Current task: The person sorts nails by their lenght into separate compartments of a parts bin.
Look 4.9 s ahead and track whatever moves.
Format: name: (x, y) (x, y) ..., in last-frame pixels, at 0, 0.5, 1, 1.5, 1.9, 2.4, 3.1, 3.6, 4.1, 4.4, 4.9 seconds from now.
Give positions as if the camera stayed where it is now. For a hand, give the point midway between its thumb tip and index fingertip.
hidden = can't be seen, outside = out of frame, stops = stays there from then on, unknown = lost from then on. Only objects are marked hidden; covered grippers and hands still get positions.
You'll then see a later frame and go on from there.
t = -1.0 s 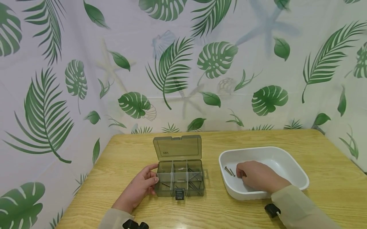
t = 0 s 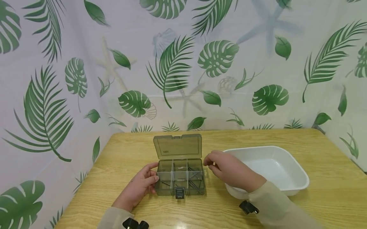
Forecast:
small metal nail: (210, 165) (182, 169) (163, 174) hidden hidden hidden hidden hidden hidden hidden hidden
small metal nail: (232, 171) (232, 171) (232, 171) (232, 171) (232, 171) (232, 171) (232, 171) (234, 175) (240, 175) (239, 173) (228, 168)
right hand: (210, 161) (186, 166) (171, 170) (175, 170) (187, 166) (214, 162) (232, 166) (234, 172) (240, 172) (238, 170) (228, 162)

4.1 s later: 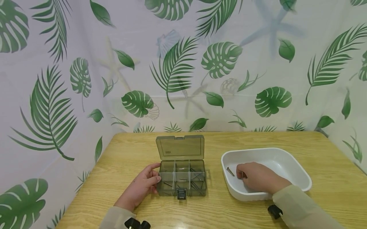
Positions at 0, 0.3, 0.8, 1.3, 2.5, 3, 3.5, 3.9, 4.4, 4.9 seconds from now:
small metal nail: (242, 177) (242, 175) (230, 169) (207, 165) hidden hidden hidden hidden hidden hidden
right hand: (242, 173) (241, 171) (230, 163) (208, 162) (173, 159) (182, 160) (202, 159) (221, 157) (232, 166) (232, 169)

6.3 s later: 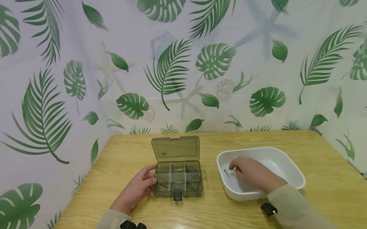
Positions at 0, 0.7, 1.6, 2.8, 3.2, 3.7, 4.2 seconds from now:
small metal nail: (234, 170) (210, 166) (170, 163) hidden hidden hidden hidden
right hand: (234, 166) (211, 161) (175, 160) (184, 163) (206, 160) (225, 160) (233, 170)

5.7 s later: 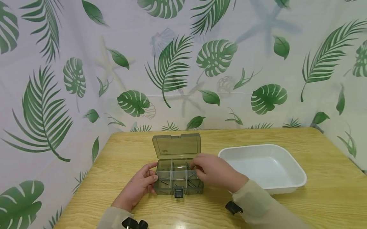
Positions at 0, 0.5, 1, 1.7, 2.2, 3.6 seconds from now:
translucent gray parts bin with hinged lid: (178, 167) (178, 167) (178, 167) (179, 169) (179, 175) (179, 175)
left hand: (166, 165) (165, 163) (161, 150) (171, 143) (177, 170) (184, 170)
right hand: (197, 165) (183, 167) (202, 153) (197, 142) (189, 169) (184, 170)

